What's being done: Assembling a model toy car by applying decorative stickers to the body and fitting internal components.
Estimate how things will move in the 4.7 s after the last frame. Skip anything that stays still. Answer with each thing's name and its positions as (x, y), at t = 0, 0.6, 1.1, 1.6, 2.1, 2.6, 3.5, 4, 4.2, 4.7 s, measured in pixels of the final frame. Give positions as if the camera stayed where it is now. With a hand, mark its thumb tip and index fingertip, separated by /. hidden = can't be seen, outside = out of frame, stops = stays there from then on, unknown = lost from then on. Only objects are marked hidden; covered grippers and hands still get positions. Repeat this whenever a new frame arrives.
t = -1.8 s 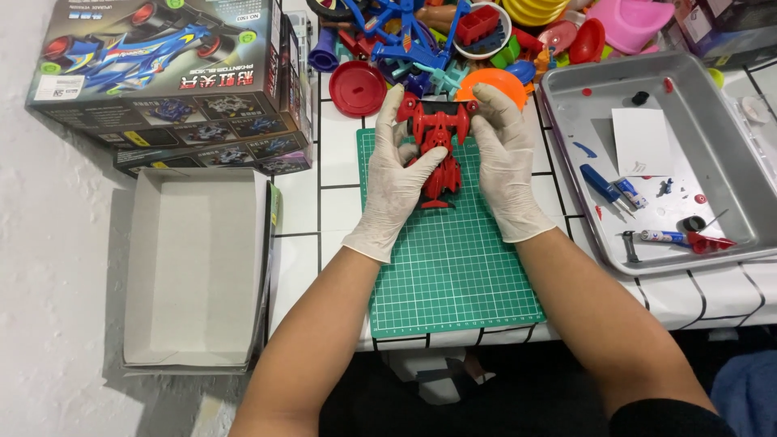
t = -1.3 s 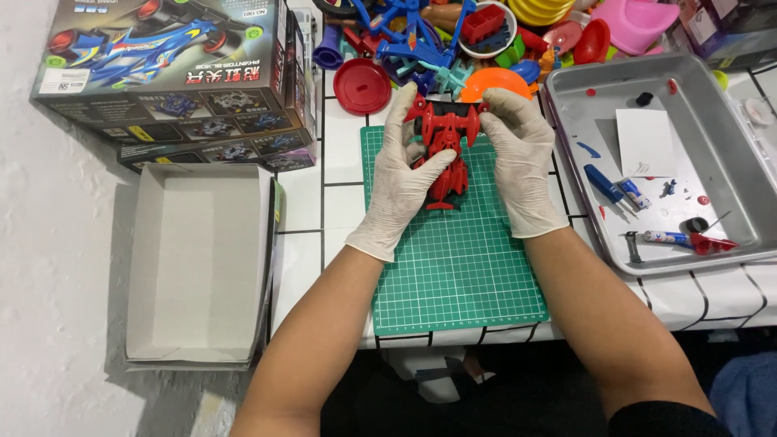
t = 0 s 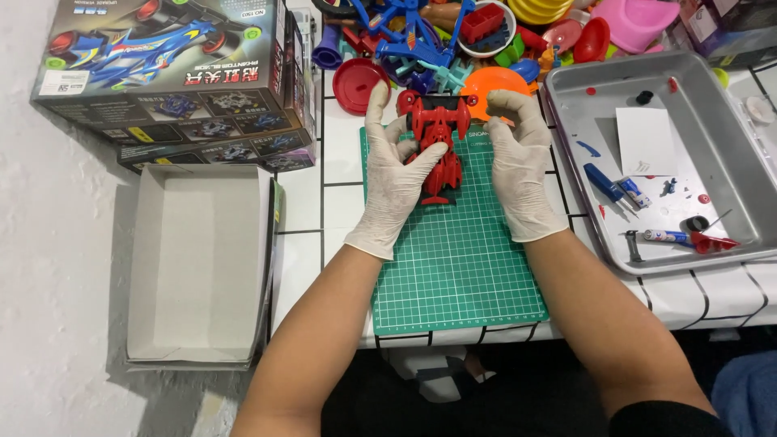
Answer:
red toy car: (436, 146) (439, 145) (436, 142) (427, 144) (420, 140) (424, 138) (401, 124) stops
small red roller: (704, 198) (704, 198) (704, 198) (704, 198) (704, 198) (620, 174) (473, 133) (469, 141) (465, 143) (463, 145)
left hand: (448, 145)/(385, 89) (450, 146)/(395, 93) (448, 142)/(397, 106) (430, 134)/(412, 119) (411, 127)/(413, 113) (428, 141)/(426, 125) (400, 116)/(401, 106) (407, 117)/(402, 108) stops
right hand: (488, 122)/(489, 95) (488, 123)/(491, 100) (489, 128)/(501, 86) (506, 107)/(504, 87) (729, 196)/(712, 186) (697, 198)/(702, 197) (464, 140)/(471, 115) (463, 146)/(466, 126) (463, 147)/(463, 127) (460, 149)/(459, 129)

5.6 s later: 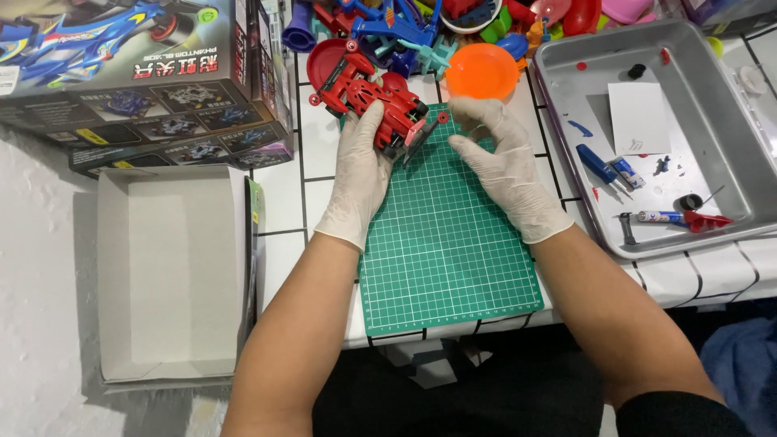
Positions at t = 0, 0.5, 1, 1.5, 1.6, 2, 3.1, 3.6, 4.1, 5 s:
small red roller: (443, 118) (441, 115) (442, 117) (443, 118) (442, 118) (445, 117) (445, 127) (449, 137) (446, 142) (443, 144)
left hand: (380, 99)/(371, 90) (378, 102)/(367, 91) (378, 99)/(367, 89) (377, 104)/(372, 80) (377, 104)/(373, 85) (380, 102)/(374, 79) (388, 100)/(382, 87) (387, 108)/(396, 101) (389, 109)/(397, 104) (390, 109)/(396, 93)
right hand: (442, 138)/(449, 106) (462, 121)/(472, 124) (467, 117)/(480, 123) (681, 94)/(675, 106) (706, 122)/(700, 132) (688, 178)/(685, 171) (481, 119)/(480, 111) (454, 130)/(452, 126) (456, 136)/(453, 136) (453, 136)/(451, 138)

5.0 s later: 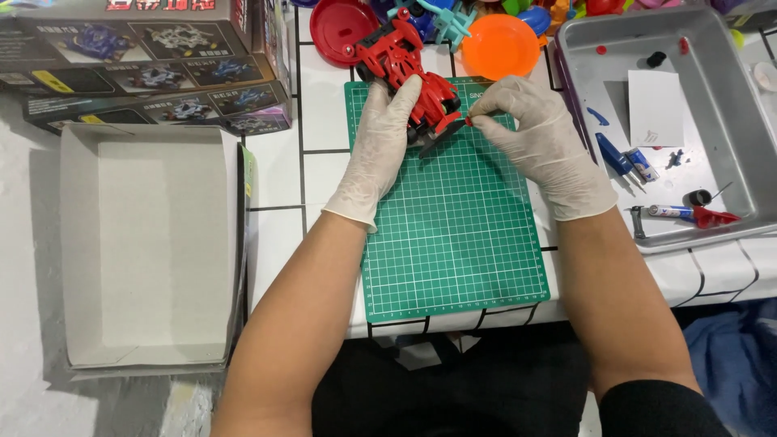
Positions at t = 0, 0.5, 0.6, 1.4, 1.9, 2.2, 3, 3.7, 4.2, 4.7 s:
right hand: (475, 115)/(473, 116) (473, 118)/(476, 118) (473, 117)/(477, 118) (472, 118)/(469, 113) (474, 116)/(472, 114) (474, 116)/(472, 112) (470, 117)/(477, 113) (474, 113)/(470, 110) (475, 118)/(475, 114) (482, 116)/(469, 94)

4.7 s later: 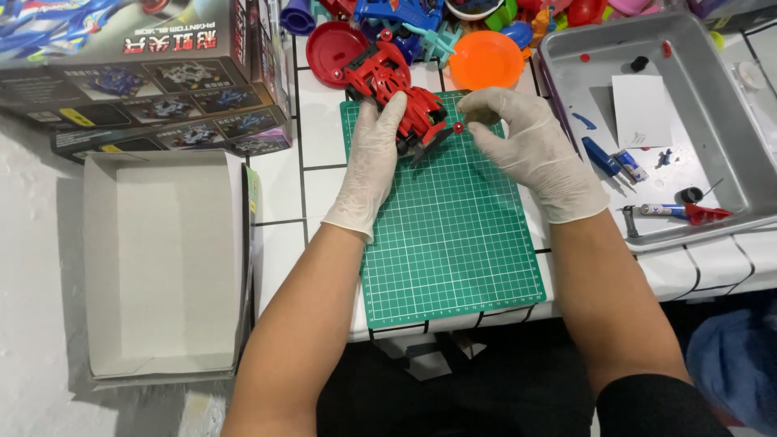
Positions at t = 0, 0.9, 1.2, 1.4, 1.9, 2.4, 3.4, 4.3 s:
left hand: (402, 91)/(395, 82) (393, 90)/(381, 74) (400, 88)/(389, 73) stops
right hand: (468, 127)/(454, 108) (458, 112)/(448, 123) (451, 115)/(447, 125) (451, 116)/(449, 125) (452, 117)/(448, 123) (451, 123)/(449, 125) (458, 125)/(454, 114) (455, 124)/(458, 121)

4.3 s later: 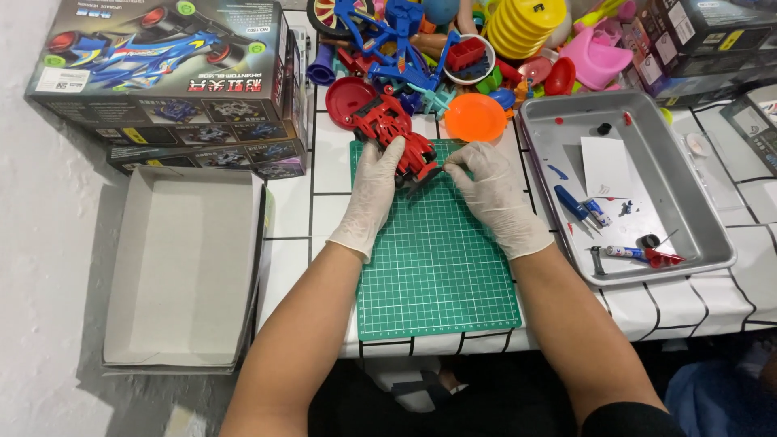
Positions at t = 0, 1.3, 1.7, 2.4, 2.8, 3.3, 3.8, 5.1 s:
sticker sheet with white backing: (606, 168) (606, 168) (606, 168) (655, 148) (632, 163) (621, 162) stops
small red roller: hidden hidden hidden (604, 178) (604, 178) (604, 178) hidden (429, 187)
left hand: (405, 138)/(392, 124) (403, 142)/(400, 126) (406, 142)/(405, 129) (406, 141)/(404, 128) (406, 142)/(405, 125) (407, 142)/(405, 128) (408, 141)/(410, 131) (422, 151)/(395, 133)
right hand: (446, 168)/(450, 166) (593, 159)/(583, 159) (596, 183)/(614, 166) (680, 155)/(670, 152) (656, 173)/(649, 159) (637, 165)/(650, 148) (608, 182)/(606, 182) (421, 194)/(421, 174)

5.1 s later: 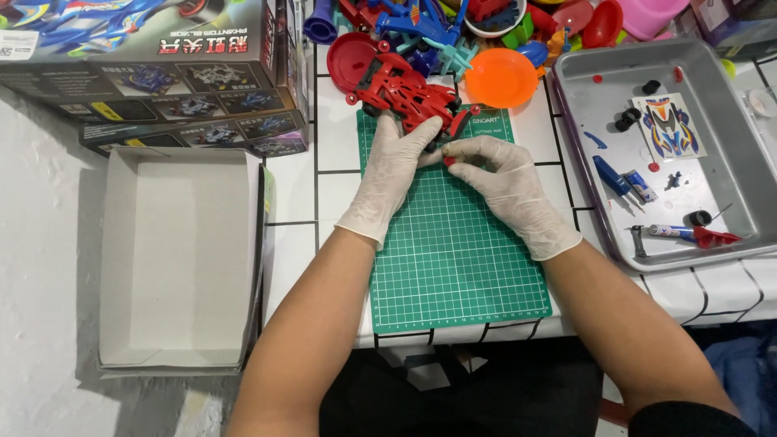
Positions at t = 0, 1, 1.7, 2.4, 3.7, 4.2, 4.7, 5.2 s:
small red roller: (475, 109) (465, 97) (467, 100) (470, 99) (468, 103) (468, 101) (470, 104) (469, 108)
right hand: (440, 169)/(441, 146) (448, 172)/(459, 158) (514, 128)/(516, 123) (736, 178)/(724, 167) (564, 126)/(571, 111) (469, 135)/(474, 124) (459, 149)/(457, 144) (458, 151)/(453, 146)

